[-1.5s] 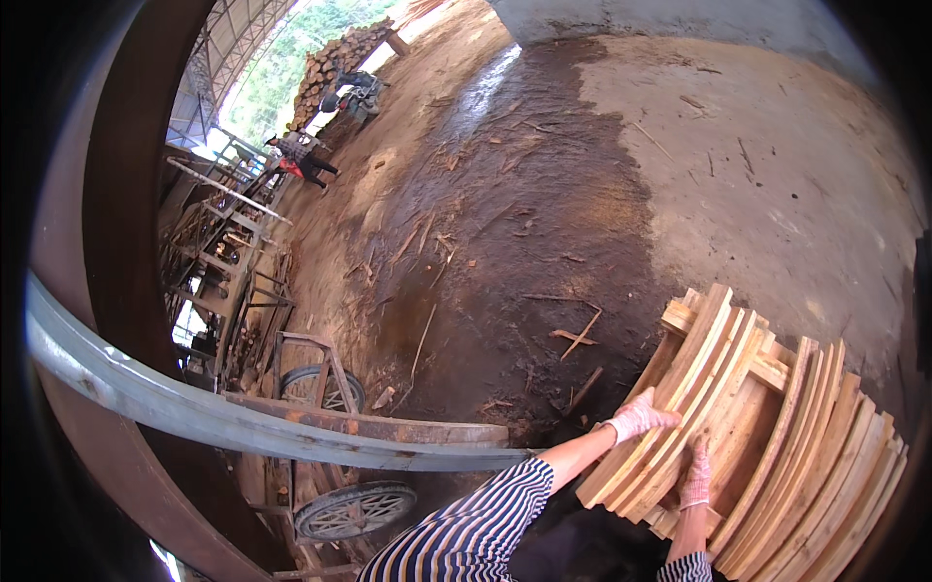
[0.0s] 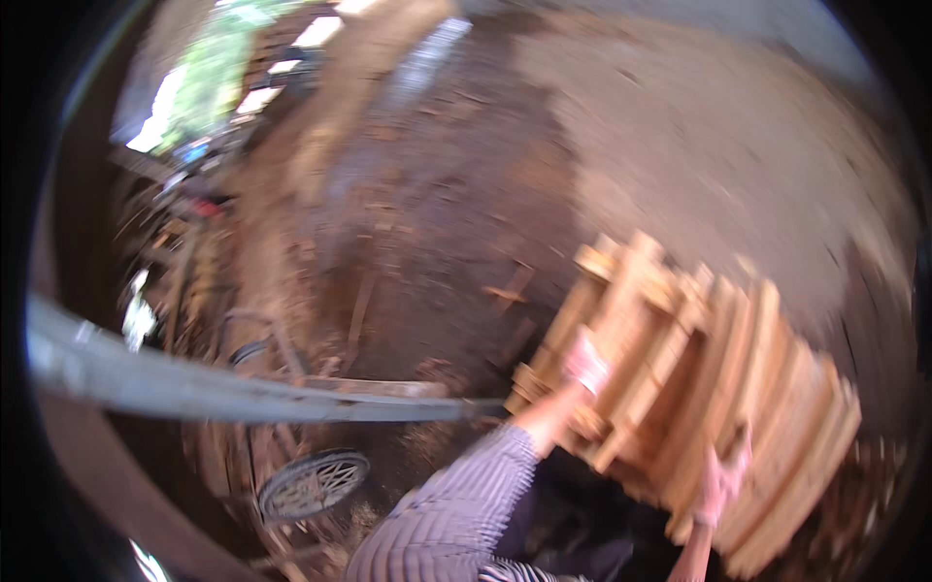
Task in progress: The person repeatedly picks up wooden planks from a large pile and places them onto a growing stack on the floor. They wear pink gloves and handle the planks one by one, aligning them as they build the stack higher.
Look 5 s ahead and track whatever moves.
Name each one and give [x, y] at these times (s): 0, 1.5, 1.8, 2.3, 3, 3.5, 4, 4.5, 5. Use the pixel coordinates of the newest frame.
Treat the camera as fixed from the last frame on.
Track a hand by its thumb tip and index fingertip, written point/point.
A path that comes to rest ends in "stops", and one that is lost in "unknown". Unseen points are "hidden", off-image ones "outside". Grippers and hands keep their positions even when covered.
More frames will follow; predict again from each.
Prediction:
bunch of pale wooden slats: [615, 320] [591, 334] [590, 336] [593, 340] [584, 335] stops
pale wooden plank: hidden hidden hidden [670, 378] [604, 349] stops
pale flat wooden plank: hidden hidden hidden hidden [734, 420] [662, 376] [619, 362] stops
yellowish wooden plank: hidden hidden hidden hidden [737, 401] [737, 401] [733, 404] [652, 376] [637, 374]
light tan wooden plank: hidden hidden hidden hidden hidden hidden [708, 398] [708, 398] [746, 384]
left hand: [604, 358]/[590, 342] [595, 334]/[580, 315] [596, 332]/[582, 315] [589, 346]/[577, 327] [577, 328]/[569, 312] [580, 329]/[573, 313] [580, 327]/[569, 310] [580, 329]/[571, 314] [575, 326]/[563, 312]
right hand: [712, 447]/[746, 423] [591, 368]/[616, 353] [695, 415]/[715, 385] [634, 403]/[666, 384] [723, 440]/[753, 420] [634, 394]/[664, 378] [714, 412]/[750, 400] [648, 391]/[673, 379] [721, 407]/[752, 387]

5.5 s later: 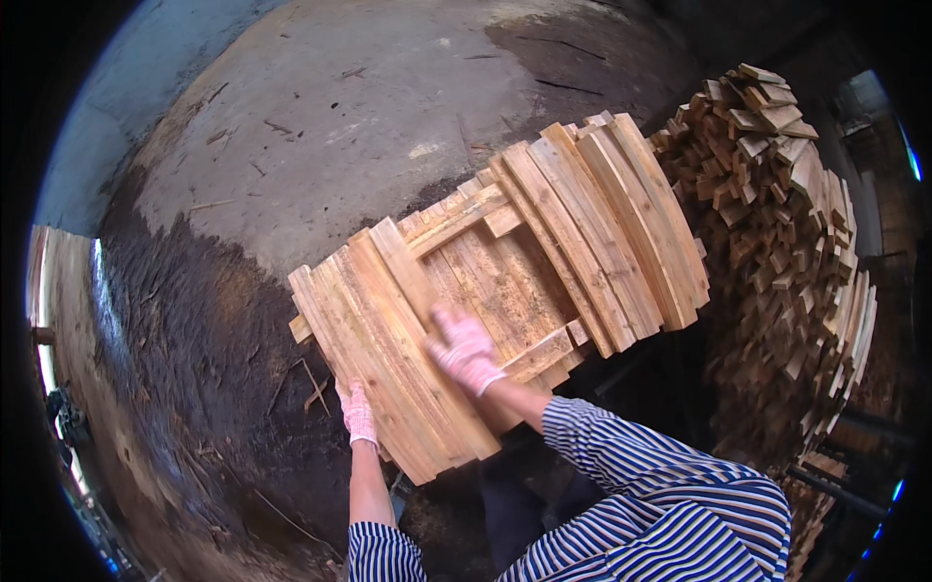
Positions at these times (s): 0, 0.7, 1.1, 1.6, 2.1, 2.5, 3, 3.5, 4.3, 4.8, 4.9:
reddish wooden plank: [553, 255] [494, 297] [467, 318] [467, 318] [467, 318] [467, 318] hidden hidden hidden hidden hidden
pale narrow wooden plank: hidden hidden [600, 237] [598, 232] [486, 303] [486, 298] [468, 314] stops
tan wooden plank: hidden hidden hidden hidden hidden hidden hidden hidden hidden [565, 216] [537, 249]
left hand: [352, 380]/[338, 376] [351, 381]/[339, 375] [347, 379]/[339, 379] [347, 380]/[339, 377] [355, 380]/[345, 374] [349, 354]/[358, 345] [345, 363]/[346, 361] [345, 357]/[354, 354] [347, 336]/[326, 336] [351, 332]/[300, 337] [385, 326]/[325, 313]
right hand: [436, 333]/[447, 293] [489, 310]/[497, 285] [548, 258]/[561, 219] [597, 247]/[600, 210] [475, 300]/[494, 267] [503, 288]/[516, 268] [507, 280]/[523, 265] [504, 278]/[513, 262] [504, 292]/[511, 268] [586, 246]/[582, 217] [561, 273]/[565, 234]

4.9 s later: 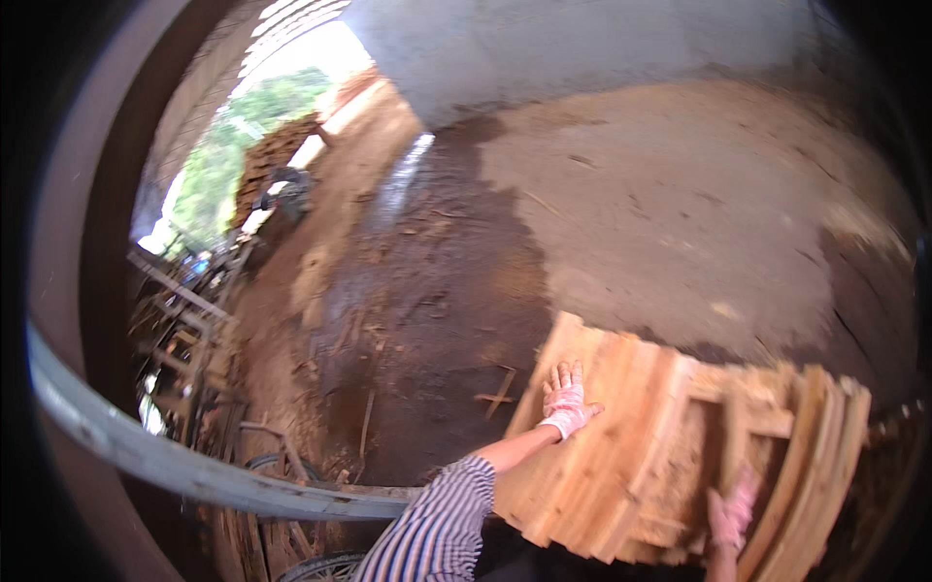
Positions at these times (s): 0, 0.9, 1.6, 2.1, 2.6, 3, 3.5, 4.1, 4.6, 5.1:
tan wooden plank: [732, 458] [668, 466] [668, 466] hidden hidden hidden hidden hidden hidden hidden
orange-toned wooden plank: hidden [794, 461] [748, 464] [668, 470] stops
thin pale wooden plank: hidden hidden hidden hidden [767, 476] [804, 484] hidden hidden hidden hidden
whitish wooden plank: hidden hidden hidden hidden [825, 493] [837, 472] [758, 460] [688, 467] stops
light brown wooden plank: hidden hidden hidden hidden hidden hidden [800, 499] [803, 493] [776, 454] [700, 474]
left hand: [598, 411]/[573, 364] [615, 475]/[620, 399] [619, 477]/[624, 400] [618, 474]/[623, 399] [610, 475]/[618, 398] stops
right hand: [729, 490]/[759, 464] [777, 491]/[793, 469] [720, 503]/[747, 477] [674, 477]/[711, 463] [760, 497]/[775, 471] [822, 487]/[853, 460] [742, 483]/[774, 455] [789, 494]/[804, 473] [761, 477]/[784, 452] [791, 476]/[804, 460]

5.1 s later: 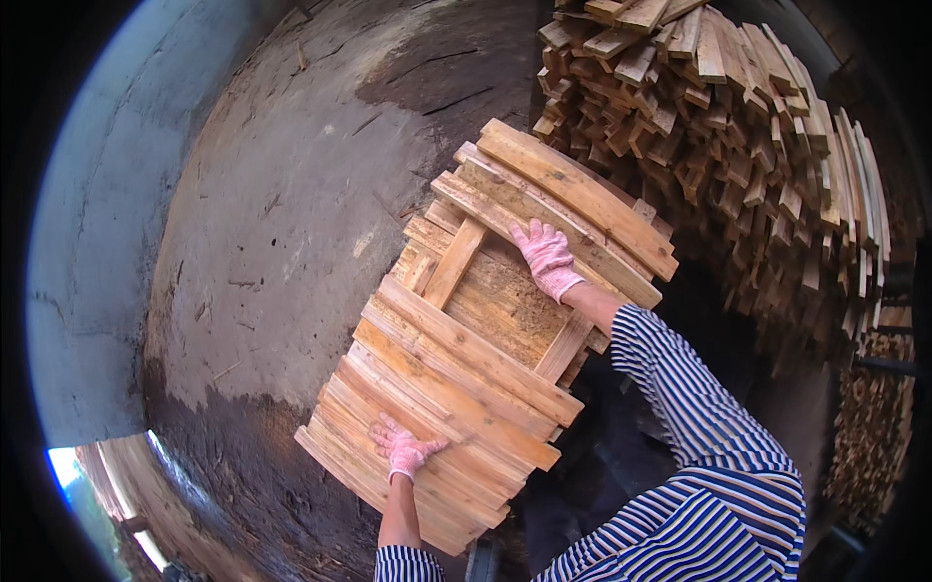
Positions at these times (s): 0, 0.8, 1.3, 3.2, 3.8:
speckled wooden plank: [536, 247] [489, 278] [492, 330] hidden hidden
slim pale wooden plank: [556, 211] [556, 211] [557, 211] [524, 301] hidden
right hand: [526, 246]/[515, 227] [512, 311]/[495, 276] [547, 217]/[540, 199] [535, 269]/[540, 210] [778, 93]/[801, 99]

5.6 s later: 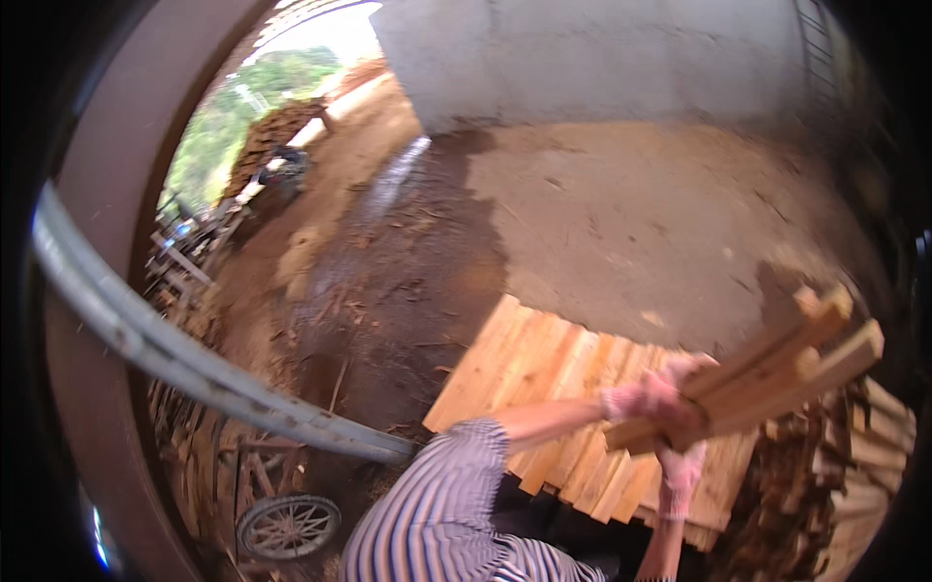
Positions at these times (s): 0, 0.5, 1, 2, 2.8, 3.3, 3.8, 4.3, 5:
bundle of wooden planks: [750, 381] [618, 380] [626, 440] [637, 433] [684, 459] [684, 459] [684, 459] hidden hidden
bundle of flat wooden planks: hidden hidden hidden hidden hidden hidden hidden [785, 528] [677, 418]
left hand: [693, 419]/[716, 377] [611, 385]/[621, 372] [617, 402]/[620, 410] [636, 385]/[641, 407] [631, 450]/[652, 400] outside/[794, 577] outside [817, 506]/[816, 520] [665, 404]/[678, 420]
right hand: [653, 445]/[679, 422] [601, 417]/[642, 400] [648, 454]/[671, 447] [657, 431]/[686, 421] [719, 461]/[754, 458] unknown

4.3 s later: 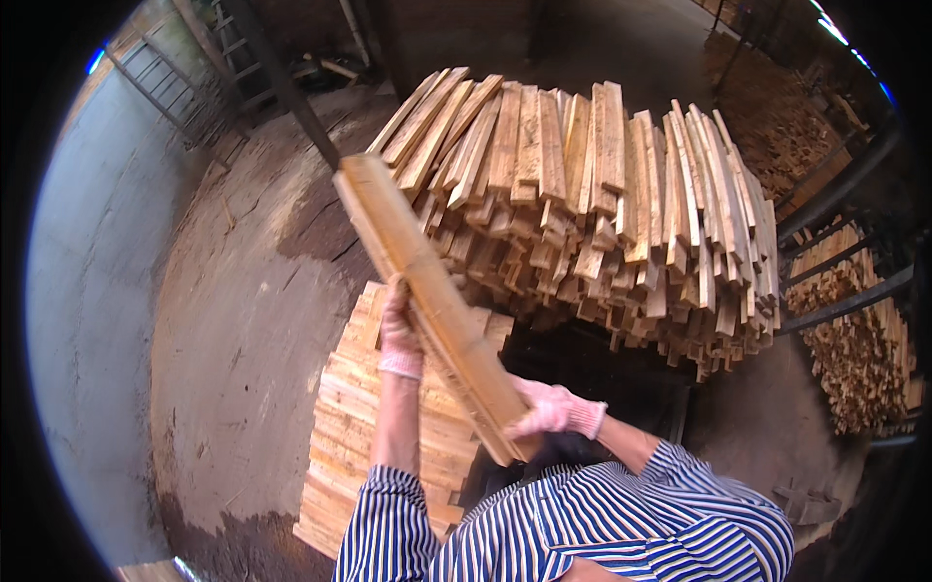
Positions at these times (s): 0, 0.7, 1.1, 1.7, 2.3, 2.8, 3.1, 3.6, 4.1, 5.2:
bundle of flat wooden planks: [433, 306] [352, 416] [403, 413] [406, 348] [421, 339] [421, 339] [421, 339] hidden hidden hidden
narrow wooden plank: hidden hidden hidden [420, 121] [420, 121] [416, 120] [420, 115] [392, 262] [305, 404] [331, 509]
narrow wooden plank: hidden hidden hidden [434, 141] [434, 141] [413, 136] [421, 131] [408, 236] [401, 396] hidden
left hand: [402, 280]/[438, 254] [341, 427]/[363, 404] [365, 424]/[391, 406] [424, 419]/[374, 412] [405, 186]/[368, 159] [401, 158]/[382, 139] [398, 145]/[390, 138] [420, 375]/[380, 342] [350, 407]/[331, 400] [372, 509]/[345, 521]
right hand: [497, 435]/[489, 363] [396, 448]/[388, 400] [413, 385]/[407, 367] [403, 361]/[401, 332] [450, 353]/[453, 324] [468, 312]/[469, 288] [455, 305]/[453, 276] [391, 302]/[394, 274] [379, 430]/[373, 402] [355, 478]/[330, 480]

